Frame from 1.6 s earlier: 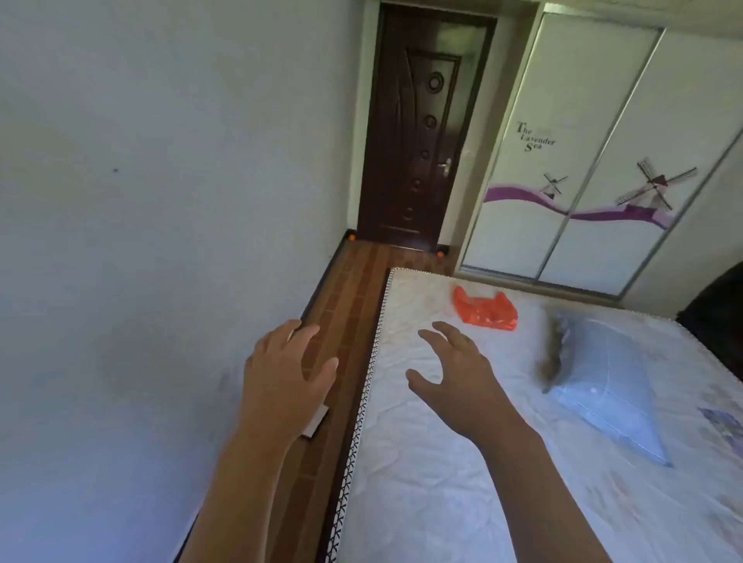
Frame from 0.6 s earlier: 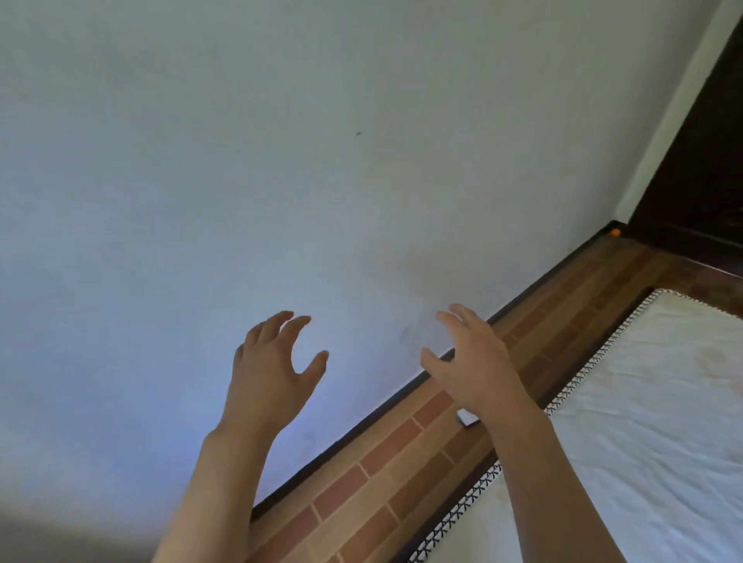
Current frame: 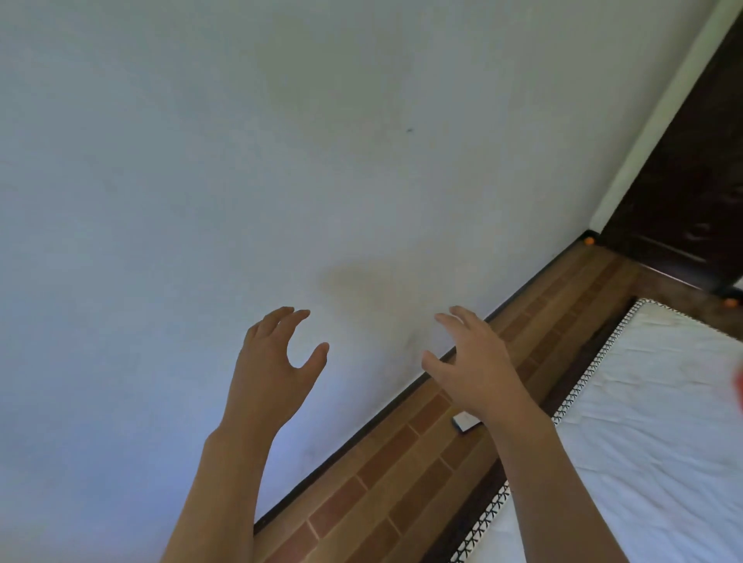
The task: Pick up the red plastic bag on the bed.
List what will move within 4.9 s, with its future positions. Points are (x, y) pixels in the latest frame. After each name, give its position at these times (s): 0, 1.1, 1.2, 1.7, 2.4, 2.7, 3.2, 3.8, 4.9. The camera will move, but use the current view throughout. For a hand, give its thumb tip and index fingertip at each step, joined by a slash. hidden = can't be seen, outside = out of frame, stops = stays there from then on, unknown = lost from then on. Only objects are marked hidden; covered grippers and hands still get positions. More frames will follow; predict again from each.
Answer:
left hand: (324, 345)/(308, 310) (323, 272)/(316, 245) (350, 260)/(345, 235) (490, 239)/(481, 227) (597, 253)/(591, 241) (607, 229)/(604, 219) (598, 198)/(598, 188) (621, 185)/(619, 175) (710, 189)/(709, 180)
right hand: (420, 344)/(434, 309) (372, 269)/(393, 246) (396, 261)/(416, 240) (538, 263)/(556, 252) (636, 290)/(659, 291) (628, 263)/(655, 258) (606, 219)/(627, 214) (626, 200)/(644, 195) (725, 206)/(738, 206)

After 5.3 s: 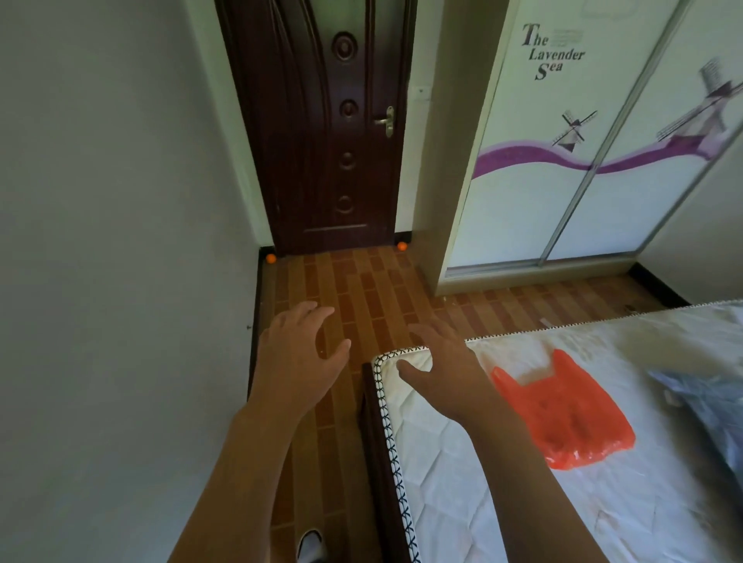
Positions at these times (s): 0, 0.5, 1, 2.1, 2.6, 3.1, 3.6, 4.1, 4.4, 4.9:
left hand: (348, 337)/(331, 303) (272, 259)/(263, 239) (267, 227)/(259, 210) (296, 138)/(288, 136) (319, 118)/(318, 112) (344, 113)/(349, 108) (390, 112)/(397, 107) (459, 117)/(466, 114) (494, 119)/(503, 122) (549, 147)/(562, 142)
right hand: (397, 360)/(405, 327) (311, 273)/(324, 251) (306, 242)/(319, 228) (323, 151)/(332, 143) (336, 121)/(350, 117) (357, 116)/(381, 116) (405, 119)/(426, 119) (473, 128)/(492, 129) (506, 140)/(528, 146) (558, 159)/(582, 166)

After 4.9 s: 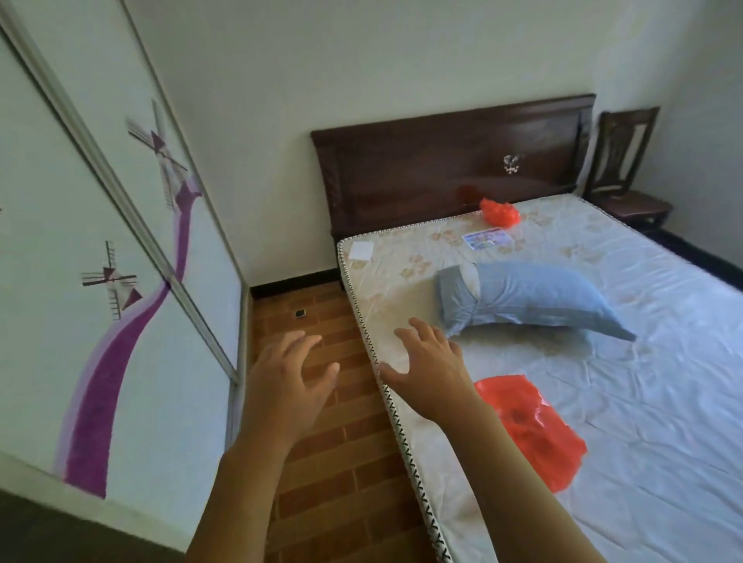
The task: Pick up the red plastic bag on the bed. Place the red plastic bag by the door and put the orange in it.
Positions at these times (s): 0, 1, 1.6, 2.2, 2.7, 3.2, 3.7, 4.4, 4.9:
red plastic bag with black print: (536, 427) (536, 427) (536, 427) (536, 427) (536, 427) (536, 427) (536, 427) (519, 401) (545, 358)
left hand: (338, 363)/(320, 335) (423, 295)/(427, 281) (545, 277)/(540, 265) (553, 314)/(549, 307) (500, 368)/(500, 358) (467, 407)/(469, 391) (449, 416)/(458, 397) (487, 369)/(488, 367) (529, 293)/(535, 287)
right hand: (380, 359)/(396, 328) (476, 320)/(514, 308) (593, 301)/(625, 292) (598, 341)/(627, 342) (531, 391)/(555, 401) (499, 448)/(522, 455) (492, 479)/(522, 478) (553, 433)/(553, 431) (621, 355)/(624, 350)

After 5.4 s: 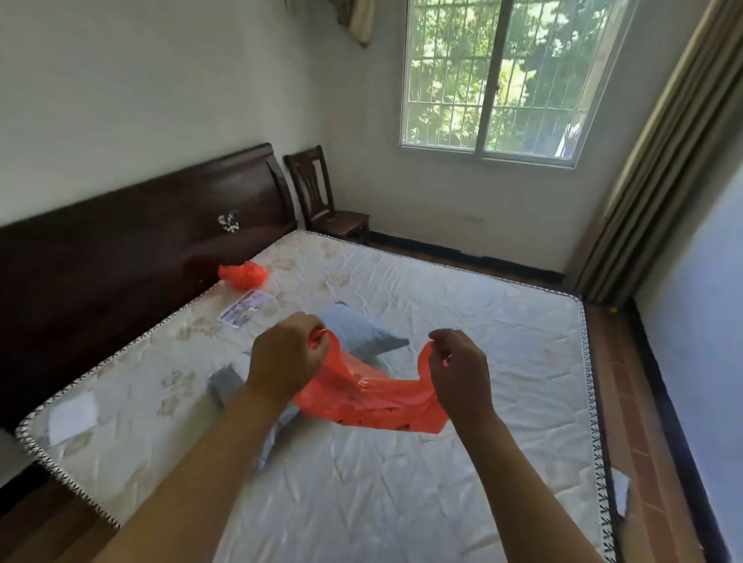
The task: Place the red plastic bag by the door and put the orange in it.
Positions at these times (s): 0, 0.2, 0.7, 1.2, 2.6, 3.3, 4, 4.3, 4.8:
red plastic bag with black print: (371, 395) (359, 374) (254, 376) outside hidden hidden hidden hidden hidden
left hand: (324, 338)/(320, 336) (300, 307)/(296, 306) (117, 388)/(113, 389) outside unknown
right hand: (436, 346)/(430, 336) (422, 310)/(417, 300) (311, 337)/(303, 333) outside unknown

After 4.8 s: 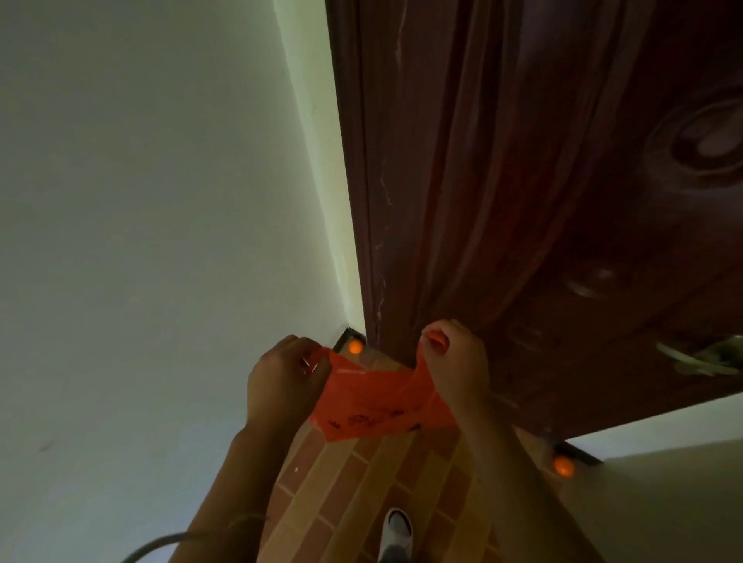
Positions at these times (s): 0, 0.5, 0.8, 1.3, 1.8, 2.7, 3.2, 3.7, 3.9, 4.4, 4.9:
red plastic bag with black print: (374, 400) (374, 360) (343, 338) (296, 330) (327, 350) (353, 382) (363, 384) (362, 378) (364, 377) (363, 383) (369, 389)
left hand: (324, 355)/(324, 356) (335, 315)/(336, 314) (302, 292)/(305, 293) (262, 299)/(263, 302) (305, 313)/(305, 317) (345, 357)/(343, 357) (354, 364)/(359, 358) (353, 375)/(361, 369) (353, 382)/(361, 371) (353, 390)/(362, 377) (350, 400)/(358, 392)
right hand: (425, 341)/(423, 334) (420, 315)/(418, 311) (400, 296)/(397, 291) (358, 314)/(355, 307) (381, 327)/(378, 323) (380, 364)/(380, 363) (382, 381)/(381, 375) (368, 393)/(367, 382) (365, 391)/(368, 376) (372, 386)/(372, 384) (387, 390)/(383, 392)

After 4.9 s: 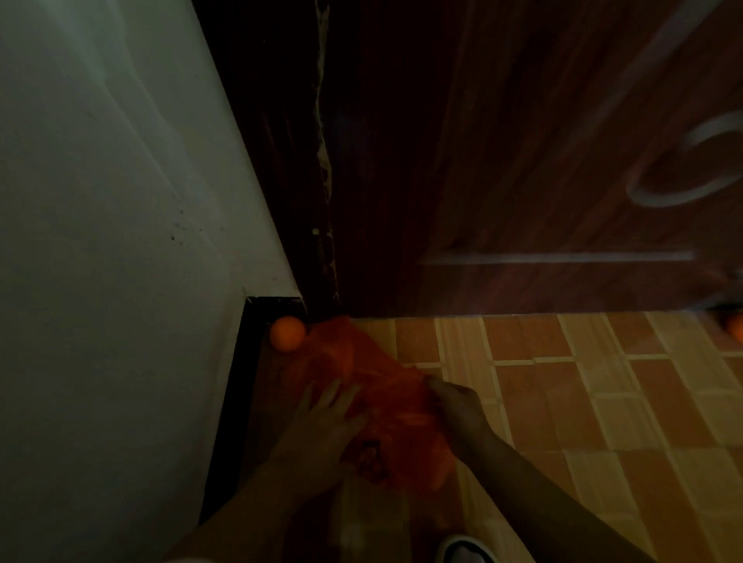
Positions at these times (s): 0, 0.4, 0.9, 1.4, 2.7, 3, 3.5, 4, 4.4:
red plastic bag with black print: (381, 406) (388, 415) (386, 428) (406, 435) (384, 437) (380, 448) (363, 453) (370, 450) (378, 453)
small orange: (287, 334) (287, 334) (287, 334) (287, 334) (287, 334) (287, 334) (307, 344) (330, 356) (352, 367)
left hand: (354, 469)/(359, 430) (360, 453)/(359, 449) (375, 479)/(358, 474) (364, 476)/(357, 467) (345, 421)/(347, 411) (323, 461)/(328, 416) (290, 467)/(291, 425) (299, 464)/(303, 429) (317, 449)/(324, 409)
right hand: (424, 381)/(416, 391) (449, 397)/(445, 401) (400, 420)/(392, 401) (431, 417)/(411, 353) (400, 381)/(401, 348) (319, 363)/(313, 330) (291, 358)/(271, 345) (301, 356)/(281, 329) (363, 391)/(346, 343)

